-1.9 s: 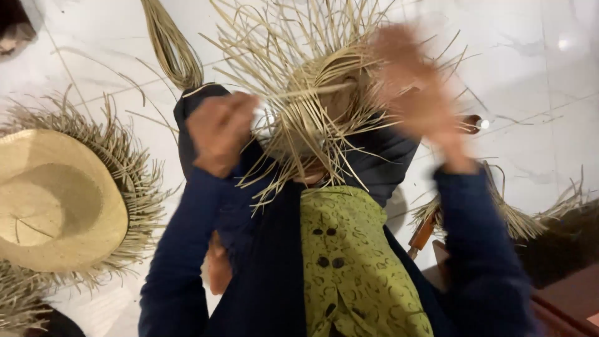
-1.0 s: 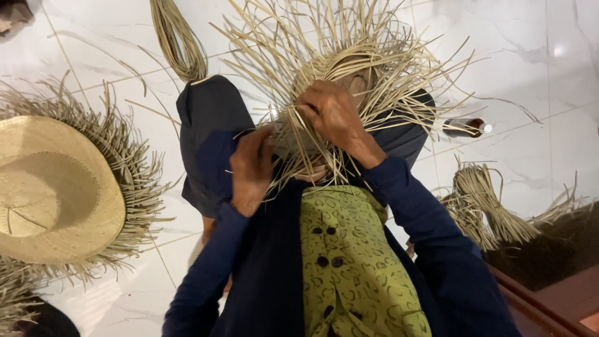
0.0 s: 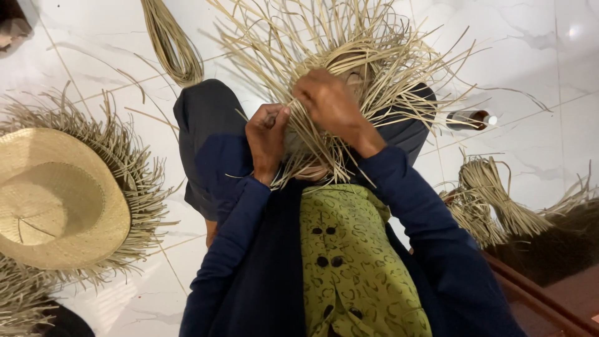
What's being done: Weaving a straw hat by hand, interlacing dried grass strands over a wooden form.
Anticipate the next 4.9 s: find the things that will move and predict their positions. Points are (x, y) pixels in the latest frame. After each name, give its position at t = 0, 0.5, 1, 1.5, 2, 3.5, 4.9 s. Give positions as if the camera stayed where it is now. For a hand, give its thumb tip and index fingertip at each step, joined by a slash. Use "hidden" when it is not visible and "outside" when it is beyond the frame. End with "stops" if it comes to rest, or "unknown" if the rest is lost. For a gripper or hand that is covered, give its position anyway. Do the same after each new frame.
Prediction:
left hand: (288, 111)/(287, 110) (283, 109)/(284, 114) (284, 107)/(286, 114) (282, 113)/(286, 113) (283, 116)/(285, 117) (288, 107)/(285, 110) (290, 95)/(288, 96)
right hand: (302, 94)/(304, 94) (339, 105)/(336, 109) (325, 106)/(317, 90) (293, 98)/(292, 96) (286, 106)/(280, 104) (290, 105)/(292, 96) (308, 99)/(294, 100)

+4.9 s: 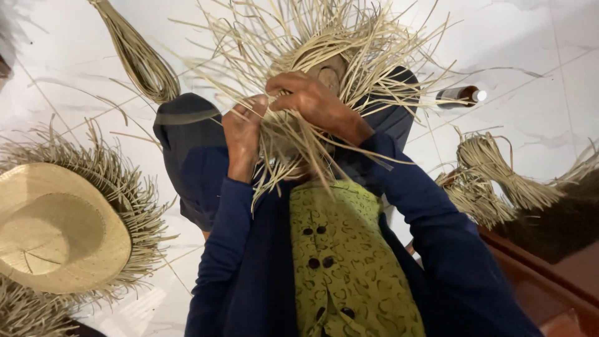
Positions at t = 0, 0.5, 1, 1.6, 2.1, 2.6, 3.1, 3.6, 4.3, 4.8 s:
left hand: (265, 102)/(265, 102) (265, 108)/(263, 118) (276, 99)/(271, 101) (283, 100)/(274, 100) (281, 95)/(274, 101) (281, 98)/(275, 103) (282, 98)/(277, 107) (285, 96)/(276, 108) (289, 95)/(272, 92) (293, 86)/(281, 96)
right hand: (278, 104)/(269, 106) (271, 102)/(269, 90) (265, 89)/(271, 86) (270, 93)/(277, 77) (275, 90)/(278, 87) (289, 100)/(286, 106) (286, 92)/(293, 89) (291, 104)/(293, 109) (303, 85)/(302, 79) (313, 110)/(312, 111)

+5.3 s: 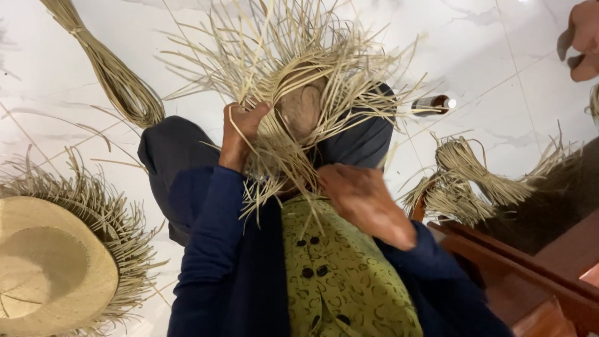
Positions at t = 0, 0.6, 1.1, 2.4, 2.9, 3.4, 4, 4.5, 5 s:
left hand: (271, 104)/(260, 115) (270, 105)/(265, 113) (261, 98)/(256, 116) (184, 77)/(186, 77) (223, 118)/(231, 119) (255, 133)/(251, 124) (273, 100)/(267, 107) (269, 106)/(258, 111) (304, 148)/(292, 128)
right hand: (330, 184)/(326, 182) (338, 156)/(327, 150) (285, 134)/(292, 128) (339, 171)/(337, 165) (287, 136)/(297, 134) (276, 126)/(293, 137) (329, 158)/(331, 160) (396, 173)/(384, 169) (368, 159)/(370, 156)

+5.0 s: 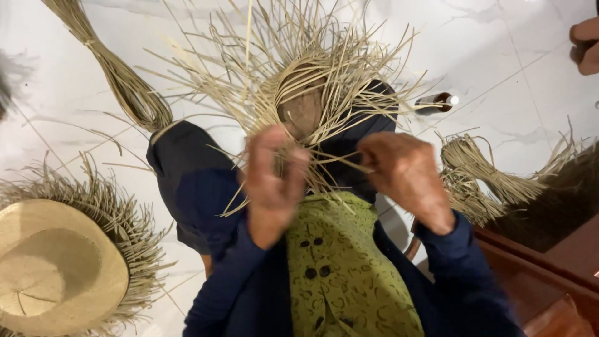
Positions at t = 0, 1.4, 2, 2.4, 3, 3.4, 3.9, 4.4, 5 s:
partly woven straw hat: (293, 100) (282, 112) (286, 109) (285, 109) (287, 112) (290, 110) (288, 108) (289, 104) (293, 107)
left hand: (299, 152)/(287, 133) (234, 154)/(226, 153) (227, 139)/(235, 131) (224, 158)/(229, 159) (231, 159)/(233, 149) (243, 136)/(248, 136) (241, 133)/(246, 144) (242, 134)/(245, 142) (246, 140)/(245, 141)
right hand: (367, 160)/(368, 157) (253, 204)/(248, 206) (256, 169)/(247, 163) (244, 143)/(253, 143) (249, 134)/(257, 132) (272, 109)/(268, 111) (276, 135)/(284, 139) (276, 134)/(284, 142) (244, 135)/(245, 134)

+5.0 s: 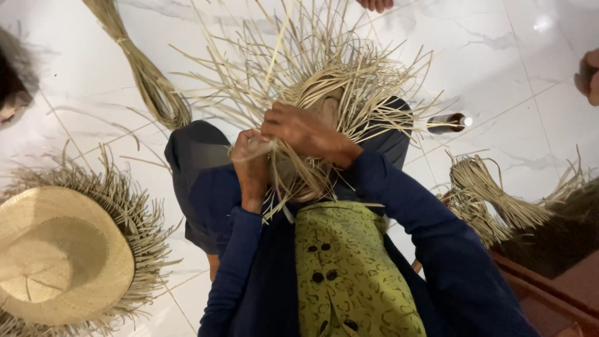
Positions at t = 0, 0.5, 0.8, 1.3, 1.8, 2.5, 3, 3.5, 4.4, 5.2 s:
left hand: (265, 139)/(263, 140) (264, 134)/(259, 129) (265, 136)/(264, 133) (265, 134)/(266, 141) (264, 131)/(265, 137) (267, 127)/(265, 133) (270, 125)/(268, 133) (274, 126)/(271, 128) (276, 126)/(271, 128) (272, 114)/(275, 129)
right hand: (265, 134)/(265, 133) (271, 148)/(265, 138) (261, 131)/(262, 121) (270, 135)/(264, 122) (260, 126)/(261, 112) (271, 132)/(274, 125) (272, 123)/(270, 110) (279, 135)/(276, 125) (283, 63)/(294, 70) (287, 114)/(285, 110)

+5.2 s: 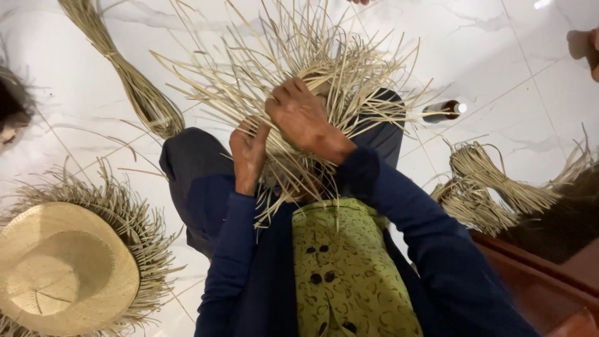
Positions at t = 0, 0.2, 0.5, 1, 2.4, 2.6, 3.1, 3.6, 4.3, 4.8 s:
partly woven straw hat: (301, 103) (300, 105) (302, 105) (301, 105) (298, 111) (291, 113) (290, 116) (294, 115) (286, 123) (278, 124)
single dried grass strand: hidden hidden hidden hidden hidden hidden hidden hidden (257, 170) (116, 141)
left hand: (262, 115)/(267, 130) (262, 117)/(267, 130) (270, 118)/(257, 121) (271, 114)/(251, 119) (268, 122)/(264, 133) (255, 123)/(245, 125) (306, 162)/(312, 158) (305, 158)/(315, 178) (248, 173)/(266, 151) (122, 154)/(133, 150)
right hand: (278, 113)/(276, 109) (283, 122)/(274, 115) (284, 141)/(278, 128) (272, 148)/(278, 128) (387, 153)/(378, 150) (388, 143)/(384, 142) (319, 154)/(328, 156) (306, 150)/(324, 152) (285, 241)/(269, 240) (274, 245)/(261, 240)

